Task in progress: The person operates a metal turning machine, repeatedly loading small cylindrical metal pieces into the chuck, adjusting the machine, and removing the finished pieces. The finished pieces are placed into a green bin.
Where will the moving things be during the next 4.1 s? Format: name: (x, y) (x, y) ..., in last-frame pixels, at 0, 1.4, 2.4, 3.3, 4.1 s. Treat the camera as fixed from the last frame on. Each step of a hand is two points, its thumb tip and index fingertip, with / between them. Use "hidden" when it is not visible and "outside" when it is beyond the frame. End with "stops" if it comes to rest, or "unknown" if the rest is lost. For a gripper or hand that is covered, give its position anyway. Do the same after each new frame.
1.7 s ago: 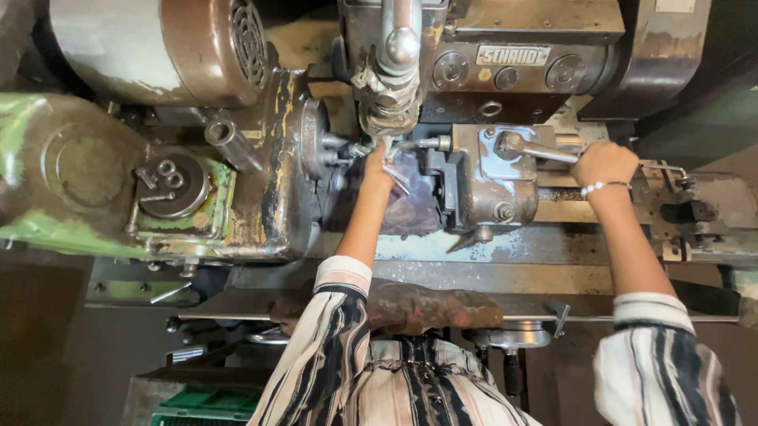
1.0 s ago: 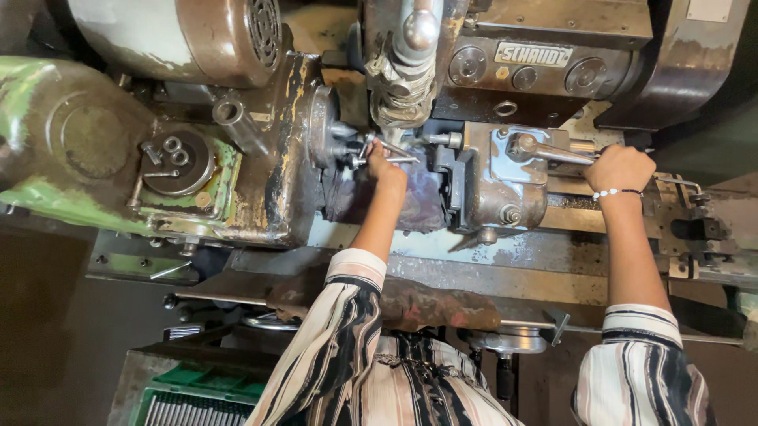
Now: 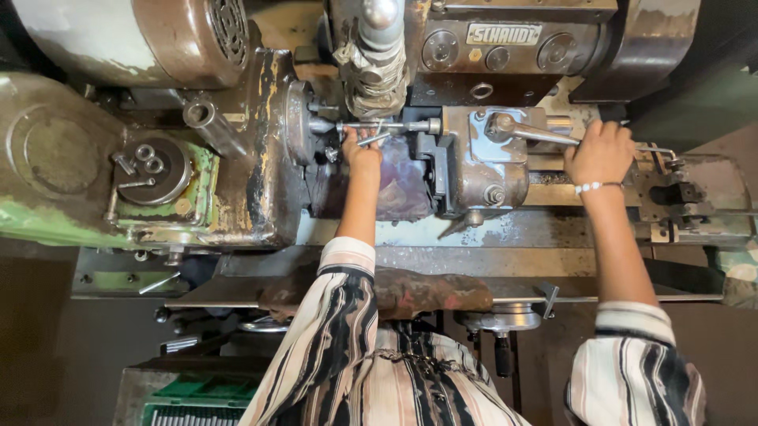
steel tailstock lever with black knob: (545, 135) (575, 204) stops
small steel shaft: (372, 140) (273, 374) (238, 384) (250, 420) outside
small steel shaft: (374, 124) (373, 146) hidden hidden hidden
metal ring clamp with stem: (333, 154) (276, 370) (229, 394) (355, 381) (387, 401)
left hand: (343, 125)/(351, 125) (289, 370)/(279, 374) (240, 384)/(250, 389) outside outside
right hand: (572, 147)/(596, 139) (323, 348)/(315, 360) (255, 390)/(263, 396) (361, 377)/(367, 374) (390, 395)/(394, 391)

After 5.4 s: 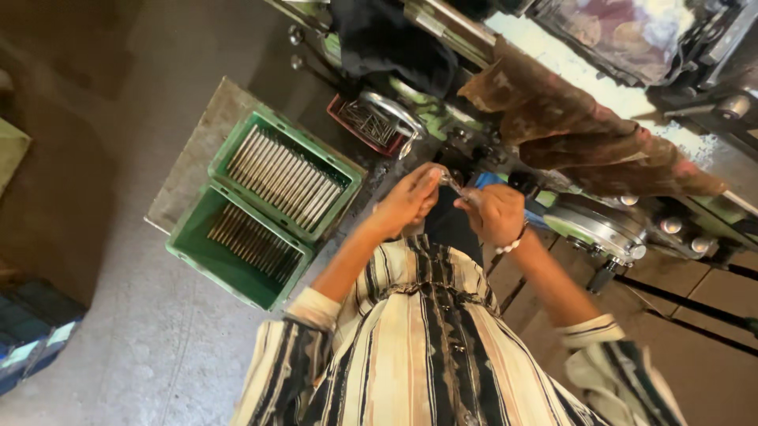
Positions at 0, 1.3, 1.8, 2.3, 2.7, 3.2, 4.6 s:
small steel shaft: (424, 193) (463, 179) (487, 201) (523, 181) (604, 127) (590, 153) (694, 68)
metal ring clamp with stem: (444, 175) (471, 166) (519, 162) (563, 139) (614, 112) (636, 101) (725, 46)
left hand: (435, 172)/(444, 179) (465, 168)/(464, 176) (479, 148)/(475, 184) (528, 128)/(532, 157) (606, 126)/(587, 132) (602, 115)/(585, 139) (708, 76)/(659, 101)
right hand: (455, 198)/(468, 191) (514, 186)/(508, 197) (523, 184)/(537, 166) (564, 168)/(579, 167) (620, 148)/(609, 148) (626, 143)/(648, 139) (726, 86)/(707, 120)

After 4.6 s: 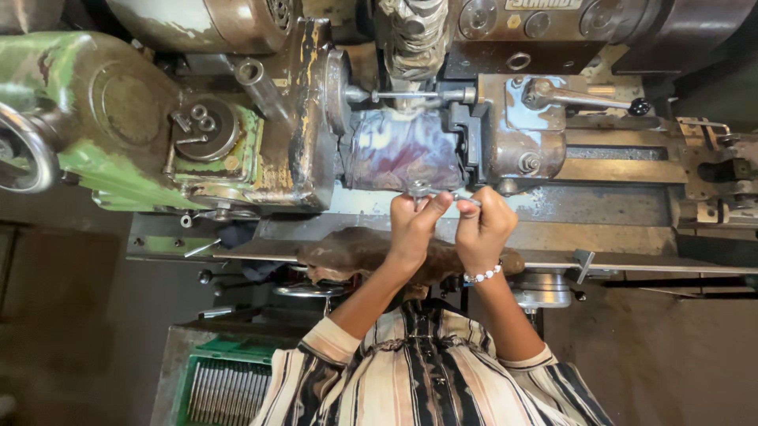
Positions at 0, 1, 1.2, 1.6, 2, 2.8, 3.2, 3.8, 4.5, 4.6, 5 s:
steel tailstock lever with black knob: (590, 101) (575, 91) (577, 90) (575, 89) (577, 83) (578, 78) (574, 69) (389, 143) (389, 143) (389, 143) hidden
small steel shaft: (406, 95) (412, 97) (420, 127) (418, 123) (415, 119) (411, 113) (410, 110) (313, 167) (261, 362) (255, 380) outside
small steel shaft: (417, 206) (416, 117) (423, 132) (417, 112) (413, 108) (414, 100) (410, 100) (397, 94) hidden hidden hidden
metal ring clamp with stem: (420, 191) (382, 100) (389, 113) (390, 107) (388, 102) (383, 102) (380, 101) (368, 96) hidden hidden hidden
metal ring clamp with stem: (375, 96) hidden hidden (380, 132) (376, 125) (373, 123) (370, 123) (315, 170) (282, 344) (280, 356) (253, 394)
left hand: (447, 191)/(434, 215) (402, 93)/(403, 97) (398, 107)/(401, 108) (394, 110)/(396, 111) (392, 108)/(394, 109) (387, 104)/(392, 105) (385, 103)/(390, 104) (331, 172)/(322, 171) (293, 332)/(286, 338) (288, 343)/(284, 348) (254, 389)/(243, 400)
right hand: (462, 193)/(475, 212) (605, 119)/(620, 121) (607, 111)/(623, 110) (608, 107)/(623, 109) (610, 110)/(624, 110) (611, 110)/(632, 109) (612, 110)/(636, 97) (555, 276)/(560, 282) (353, 310)/(350, 321) (325, 317)/(322, 329) (281, 358)/(280, 369)

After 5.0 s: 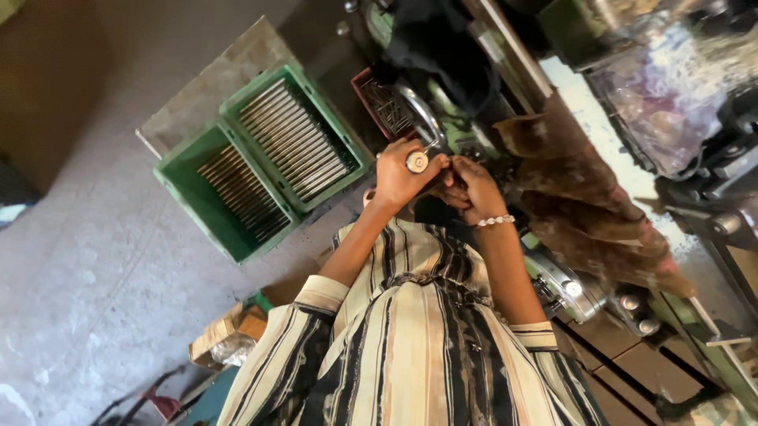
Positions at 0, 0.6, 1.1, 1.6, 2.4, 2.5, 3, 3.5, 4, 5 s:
small steel shaft: (417, 162) (358, 162) (354, 175) (329, 178) stops
small steel shaft: hidden hidden hidden hidden (267, 218) (256, 202) (419, 177) (425, 222) (448, 214) (444, 204)
metal ring clamp with stem: (417, 162) (409, 168) (442, 171) (490, 241) (466, 236) (456, 228) (445, 159) (454, 204) (450, 213) (451, 200)
left hand: (444, 159)/(421, 159) (413, 155)/(402, 166) (373, 186)/(370, 165) (323, 177)/(327, 165) (276, 212)/(273, 205) (262, 203)/(261, 203) (423, 174)/(432, 163) (448, 189)/(452, 214) (450, 216)/(456, 203) (453, 207)/(455, 206)
right hand: (459, 159)/(450, 165) (429, 163)/(428, 184) (453, 177)/(459, 176) (498, 239)/(501, 240) (477, 238)/(482, 236) (467, 233)/(472, 230) (465, 176)/(469, 176) (459, 227)/(470, 224) (479, 237)/(476, 230) (508, 208)/(500, 216)

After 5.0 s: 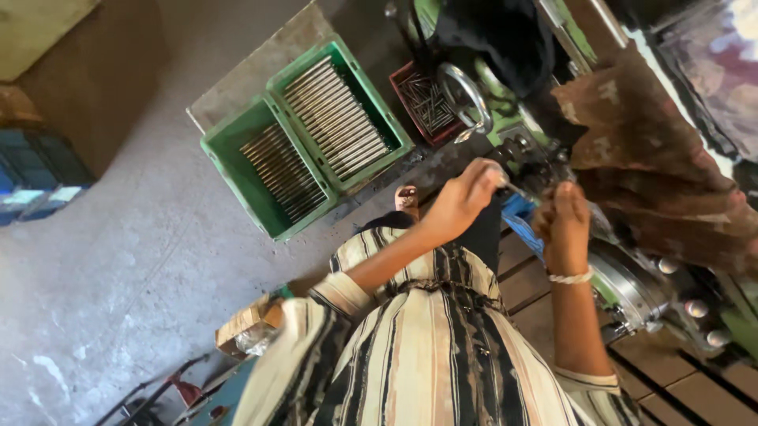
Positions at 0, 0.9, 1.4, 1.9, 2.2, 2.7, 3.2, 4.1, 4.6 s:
small steel shaft: (488, 178) (507, 203) (532, 193) (619, 205) (667, 213) outside (732, 90) (730, 84) (734, 69)
metal ring clamp with stem: hidden hidden hidden hidden hidden hidden outside (726, 55) (711, 48)
metal ring clamp with stem: (494, 175) (515, 196) (548, 181) (700, 196) outside outside outside outside (756, 30)
left hand: (498, 180)/(500, 180) (519, 188)/(521, 195) (577, 212)/(553, 195) (661, 229)/(632, 225) (737, 208)/(701, 219) outside outside (751, 50)/(748, 44) (740, 40)/(732, 38)
right hand: (557, 185)/(547, 194) (532, 212)/(543, 209) (569, 215)/(604, 213) (715, 241)/(724, 276) outside outside outside outside outside

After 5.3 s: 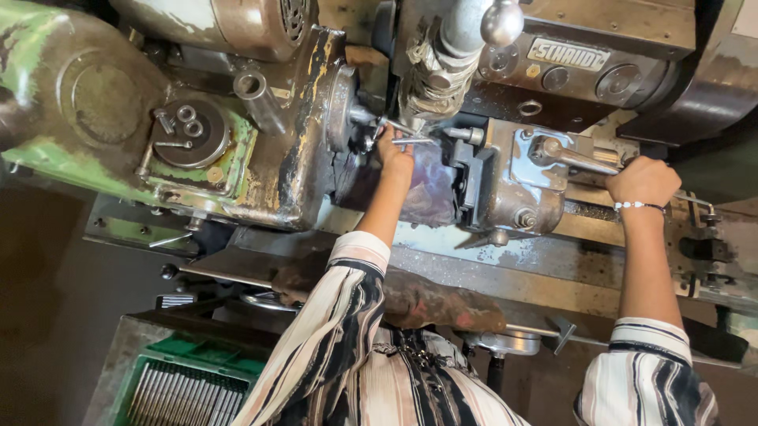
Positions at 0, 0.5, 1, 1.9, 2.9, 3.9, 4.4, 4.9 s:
steel tailstock lever with black knob: (586, 162) (582, 163) (575, 178) (604, 183) (604, 183) hidden hidden hidden
small steel shaft: (409, 141) (410, 140) (413, 140) (318, 203) outside outside (171, 399) hidden
metal ring clamp with stem: (370, 142) (371, 147) (370, 148) (318, 195) (244, 413) (249, 405) (336, 389) (345, 399)
left hand: (388, 119)/(385, 120) (388, 121)/(389, 123) (387, 122)/(387, 123) (340, 197)/(335, 193) (268, 401)/(258, 404) (262, 383)/(268, 387) (194, 381)/(191, 366) outside
right hand: (612, 179)/(635, 178) (616, 181)/(634, 180) (603, 207)/(615, 210) (479, 323)/(485, 321) (296, 370)/(290, 385) (289, 384)/(289, 385) (370, 371)/(377, 370) (379, 379)/(385, 376)

